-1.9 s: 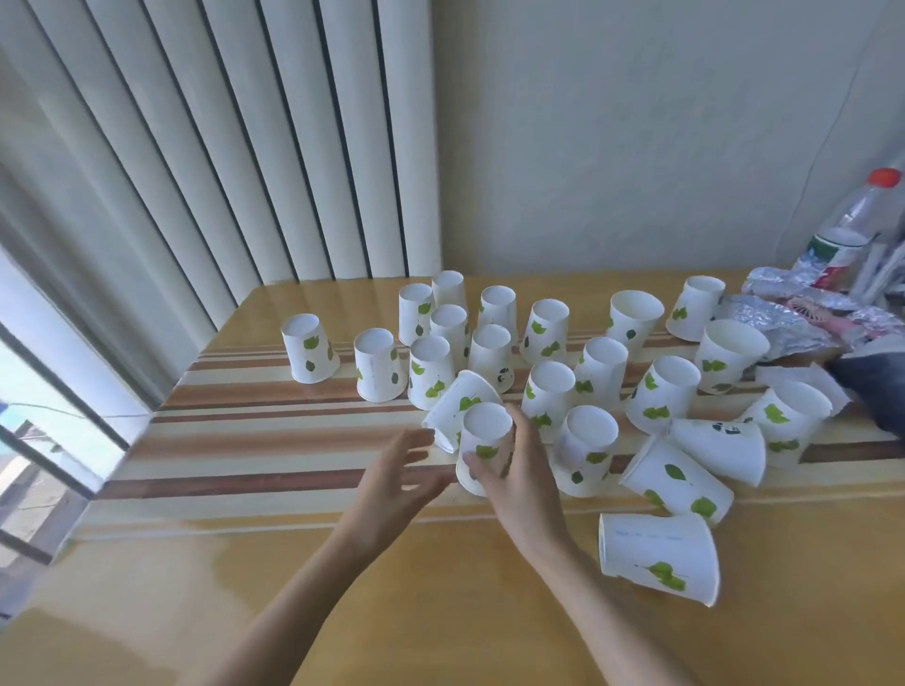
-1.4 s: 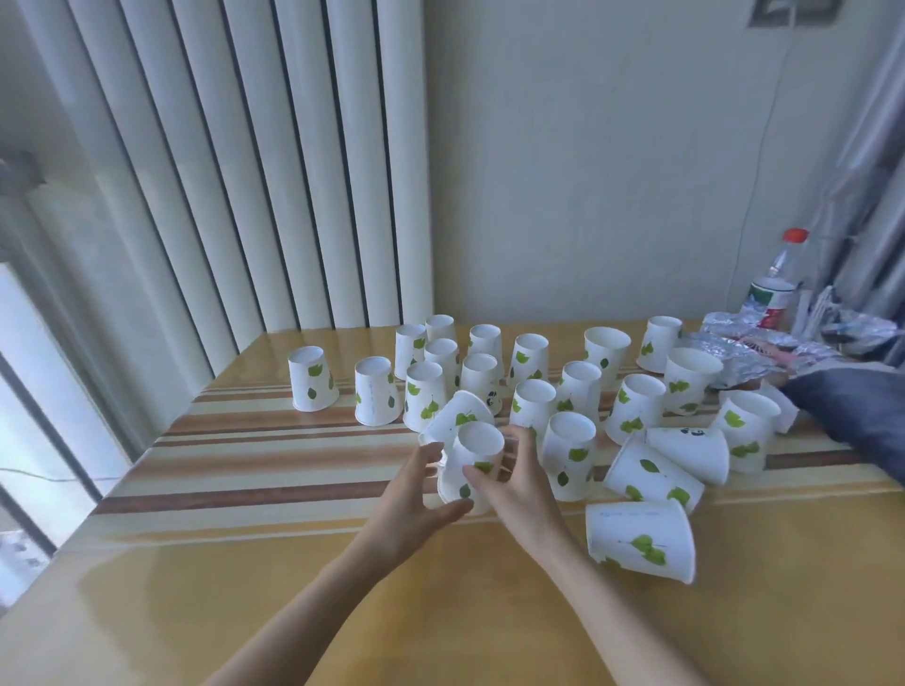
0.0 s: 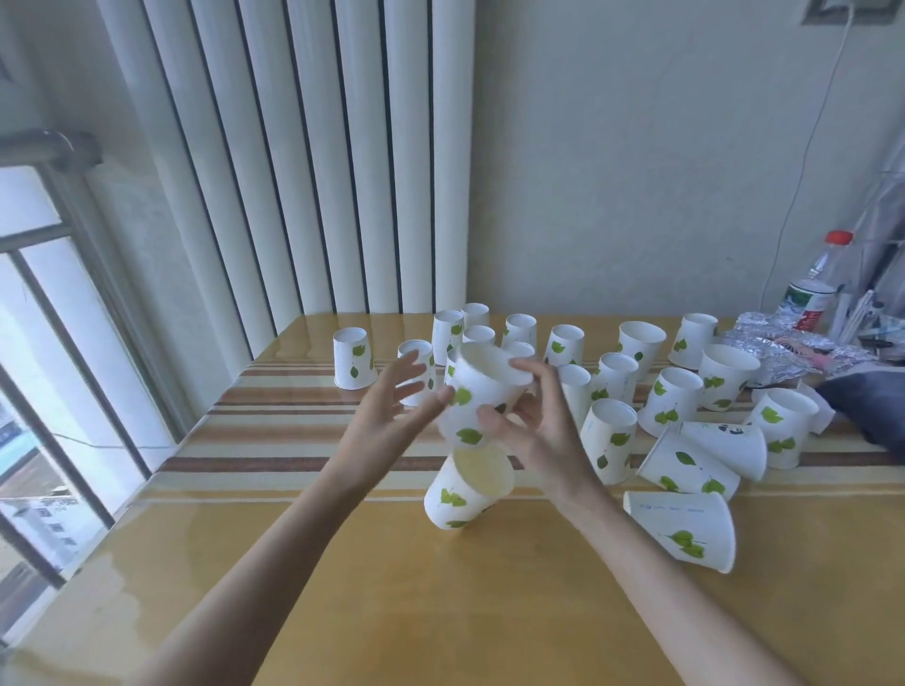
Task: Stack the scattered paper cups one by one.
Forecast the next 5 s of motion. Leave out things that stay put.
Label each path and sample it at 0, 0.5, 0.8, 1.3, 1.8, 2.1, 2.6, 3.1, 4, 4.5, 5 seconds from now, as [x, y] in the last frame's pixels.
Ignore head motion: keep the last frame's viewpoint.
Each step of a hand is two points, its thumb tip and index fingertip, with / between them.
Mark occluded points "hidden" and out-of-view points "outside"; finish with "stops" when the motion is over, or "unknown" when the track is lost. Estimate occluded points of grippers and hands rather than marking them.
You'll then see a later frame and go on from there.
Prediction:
white paper cup with green leaves: [481, 395] [435, 480] [493, 478] [493, 478] [493, 478] [493, 478] hidden hidden hidden hidden hidden
white paper cup with green leaves: [608, 440] [608, 440] [608, 440] [595, 435] [524, 379] [473, 392] [483, 469] hidden hidden hidden hidden
white paper cup with green leaves: [683, 528] [683, 528] [683, 528] [683, 528] [683, 528] [683, 528] [634, 454] [481, 454] [484, 462] stops
white paper cup with green leaves: [573, 392] [573, 392] [573, 392] [573, 392] [573, 392] [573, 392] [573, 392] [573, 392] [560, 404] [571, 413] [583, 358]
left hand: [456, 393]/[427, 349] [441, 455]/[438, 425] [461, 473]/[453, 435] [498, 462]/[476, 419] [535, 402]/[503, 352] [495, 395]/[458, 345] [511, 502]/[464, 418] [471, 504]/[418, 425] [481, 371]/[474, 326] [451, 398]/[446, 356] [483, 396]/[478, 375]
right hand: [478, 412]/[503, 367] [429, 497]/[446, 425] [512, 446]/[536, 389] [583, 425]/[615, 390] [550, 368]/[527, 375] [638, 509]/[633, 444] [629, 477]/[637, 422] [441, 458]/[453, 400] [536, 385]/[556, 363] [583, 416]/[580, 375] [561, 360]/[615, 302]

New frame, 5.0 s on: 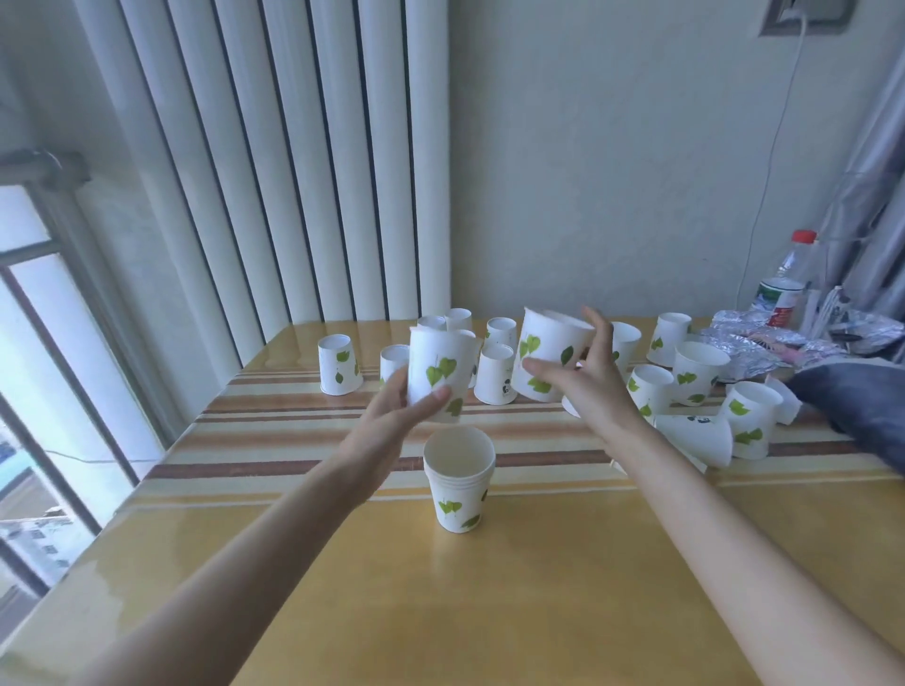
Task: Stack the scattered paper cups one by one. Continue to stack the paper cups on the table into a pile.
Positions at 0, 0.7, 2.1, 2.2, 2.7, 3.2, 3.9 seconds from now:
white paper cup with green leaves: [440, 372] [443, 444] hidden hidden hidden hidden hidden
white paper cup with green leaves: [550, 355] [481, 381] [461, 454] [461, 454] [461, 454] [461, 454] hidden
white paper cup with green leaves: [394, 362] [394, 362] [402, 377] [402, 379] [373, 394] [451, 392] hidden
white paper cup with green leaves: [495, 373] hidden [491, 375] [491, 375] [523, 397] [551, 343] [456, 422]
left hand: [453, 393]/[451, 374] [463, 480]/[440, 422] [425, 365]/[409, 321] [422, 379]/[417, 337] [380, 410]/[364, 373] [468, 413]/[442, 340] [467, 469]/[454, 424]
right hand: [527, 357]/[579, 302] [459, 401]/[499, 333] [471, 362]/[487, 338] [479, 366]/[489, 344] [523, 410]/[533, 348] [533, 352]/[567, 294] [442, 440]/[457, 380]

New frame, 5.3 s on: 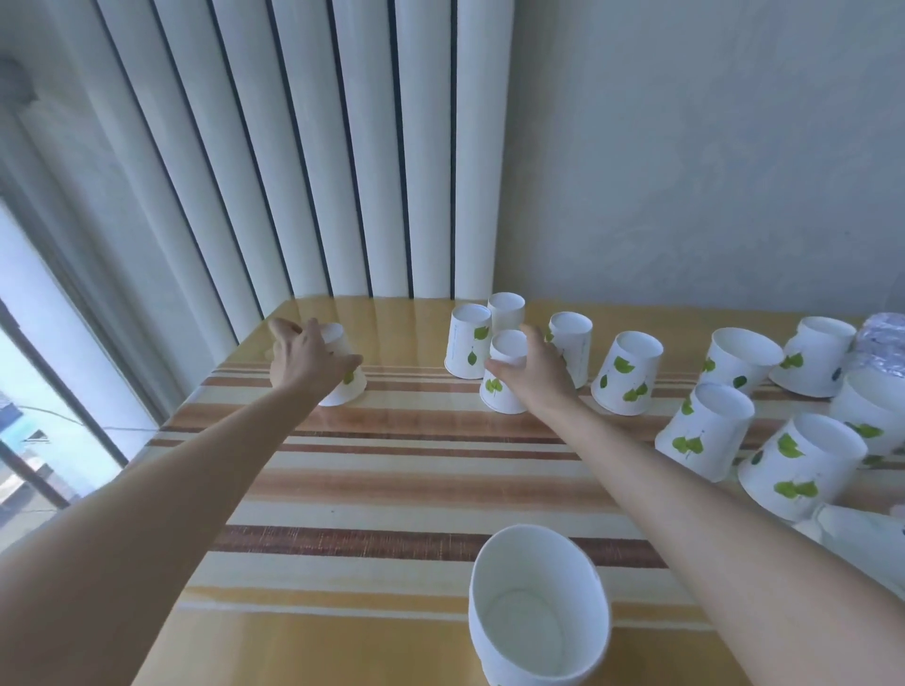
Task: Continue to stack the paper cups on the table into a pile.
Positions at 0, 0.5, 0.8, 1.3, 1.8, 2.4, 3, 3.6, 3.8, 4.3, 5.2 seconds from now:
white paper cup with green leaves: [512, 676] [512, 676] [512, 676] [512, 676] [512, 676] [512, 676] [488, 566] stops
white paper cup with green leaves: [338, 366] [398, 370] [413, 422] [437, 430] [500, 472] [511, 557] [485, 461] [490, 471] [490, 471] [490, 471] hidden
white paper cup with green leaves: [505, 372] [536, 364] [576, 422] [526, 584] [547, 607] hidden hidden hidden hidden hidden hidden
white paper cup with green leaves: [468, 341] [468, 341] [468, 341] [468, 341] [468, 341] [468, 341] [468, 341] [472, 343] [472, 346] [444, 303] [506, 425]
white paper cup with green leaves: [570, 347] [570, 347] [570, 347] [570, 347] [570, 347] [570, 347] [570, 347] [559, 357] [558, 360] [579, 316] [566, 305]
left hand: [362, 357]/[318, 332] [408, 392]/[356, 361] [422, 459]/[376, 431] [469, 522]/[464, 444] [559, 614]/[531, 482] outside/[507, 536] [498, 557]/[483, 455] [490, 328]/[466, 279] [486, 346]/[477, 301] [453, 295]/[422, 311] [542, 505]/[538, 450]
right hand: [485, 358]/[516, 328] [563, 336]/[561, 362] [615, 461]/[598, 408] [548, 643]/[578, 573] outside/[605, 534] [548, 603]/[547, 502] [530, 460]/[508, 416] [535, 334]/[553, 298] [559, 345]/[554, 323] [590, 306]/[631, 314] [551, 350]/[587, 288]

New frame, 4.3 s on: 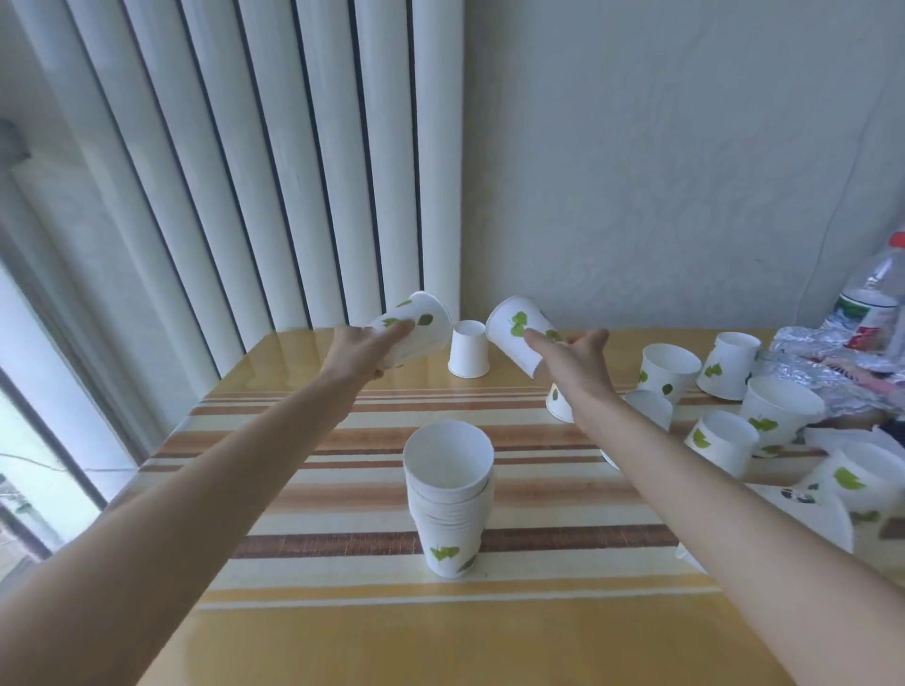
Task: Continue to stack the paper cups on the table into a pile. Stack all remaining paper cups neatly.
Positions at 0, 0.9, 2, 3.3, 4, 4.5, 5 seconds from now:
white paper cup with green leaves: [450, 552] [450, 552] [395, 483] [381, 480] stops
white paper cup with green leaves: [410, 330] [458, 425] hidden hidden hidden hidden hidden
white paper cup with green leaves: [525, 337] [493, 328] [396, 395] [371, 396] stops
white paper cup with green leaves: [561, 403] [561, 403] [561, 403] [582, 386] [543, 295] [385, 301] [347, 328]
white paper cup with green leaves: [643, 417] [643, 417] [643, 417] [632, 437] [628, 384] [498, 355] [462, 307]
left hand: [416, 322]/[391, 337] [484, 483]/[483, 443] [401, 437]/[393, 390] [598, 389]/[565, 337] [558, 282]/[518, 262] [367, 323]/[361, 337] [378, 379]/[338, 317]
right hand: [530, 328]/[566, 334] [480, 359]/[510, 313] [390, 381]/[412, 352] [613, 406]/[653, 389] [635, 352]/[666, 341] [497, 359]/[525, 362] [435, 324]/[469, 316]

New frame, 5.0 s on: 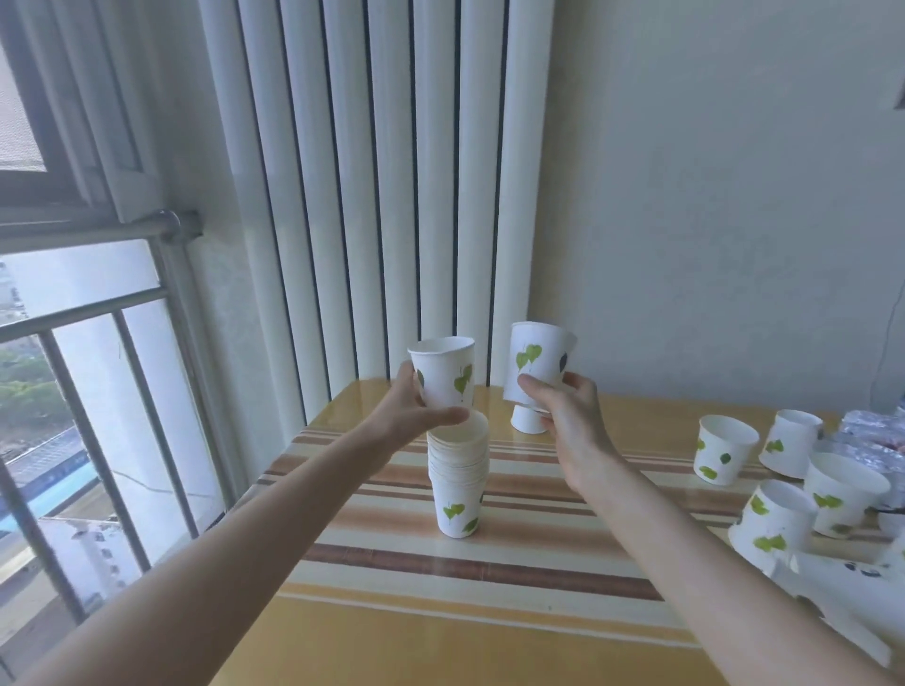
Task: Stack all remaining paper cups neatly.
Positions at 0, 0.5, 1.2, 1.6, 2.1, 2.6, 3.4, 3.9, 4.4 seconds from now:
white paper cup with green leaves: [444, 375] [455, 402] hidden hidden hidden hidden hidden hidden hidden
white paper cup with green leaves: [537, 365] [483, 316] [439, 398] [448, 416] [456, 426] [456, 426] [456, 426] [456, 426] hidden
white paper cup with green leaves: [831, 615] [831, 615] [831, 615] [831, 615] [831, 615] [831, 615] [826, 640] [673, 535] [456, 381]
white paper cup with green leaves: [855, 590] [855, 590] [855, 590] [855, 590] [855, 590] [855, 590] [842, 600] [748, 571] [581, 444]
left hand: [469, 416]/[437, 366] [473, 440]/[452, 399] [453, 453]/[431, 400] [449, 436]/[436, 403] [433, 472]/[419, 433] [641, 575]/[638, 554] [818, 604]/[791, 592] [684, 507]/[640, 463] [476, 368]/[446, 323]
right hand: [518, 376]/[543, 372] [464, 342]/[528, 286] [439, 403]/[482, 344] [435, 416]/[457, 365] [460, 402]/[470, 373] [851, 559]/[823, 540] outside/[870, 585] [749, 518]/[750, 498] [580, 407]/[576, 387]

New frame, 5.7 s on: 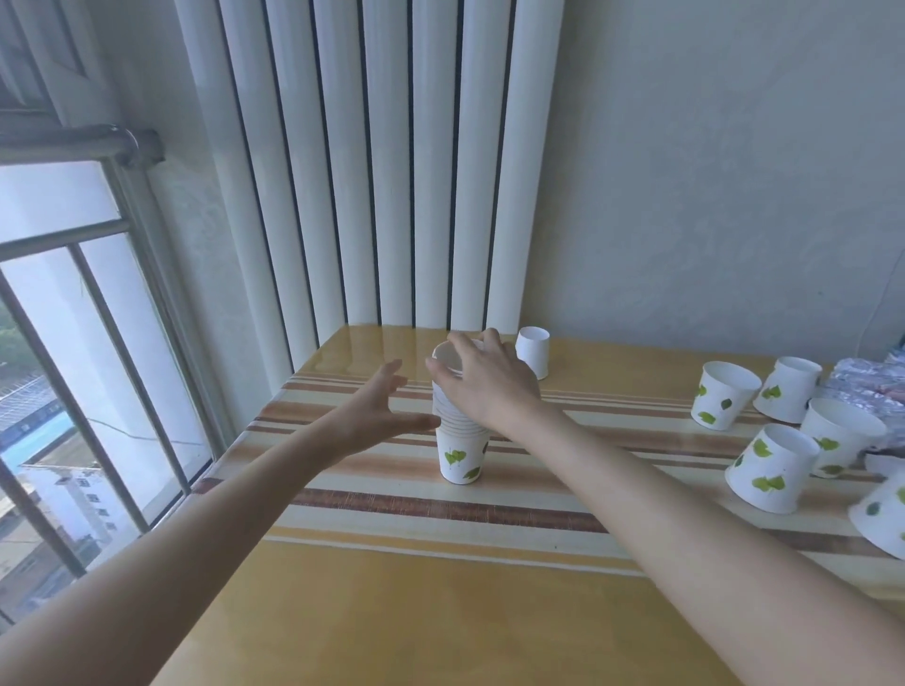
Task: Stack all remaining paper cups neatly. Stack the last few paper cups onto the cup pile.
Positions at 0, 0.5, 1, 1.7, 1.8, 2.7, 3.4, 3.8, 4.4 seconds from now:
white paper cup with green leaves: [772, 467] [772, 467] [772, 467] [809, 461] [817, 461] [636, 306] [459, 311] [465, 342] hidden
white paper cup with green leaves: [884, 513] [884, 513] [903, 510] [871, 518] [877, 518] [695, 335] [531, 257] [486, 274] [466, 335]
left hand: [443, 419]/[402, 356] [494, 347]/[481, 306] [754, 466]/[727, 427] [812, 494]/[792, 440] [829, 487]/[805, 434] [656, 316]/[607, 314] [487, 352]/[456, 311] [489, 372]/[480, 329] [473, 323]/[455, 308]
right hand: [431, 354]/[449, 334] [606, 397]/[614, 378] outside [894, 524]/[901, 482] [898, 521]/outside [744, 315]/[721, 321] [536, 262]/[565, 239] [483, 278]/[540, 221] [485, 324]/[491, 307]

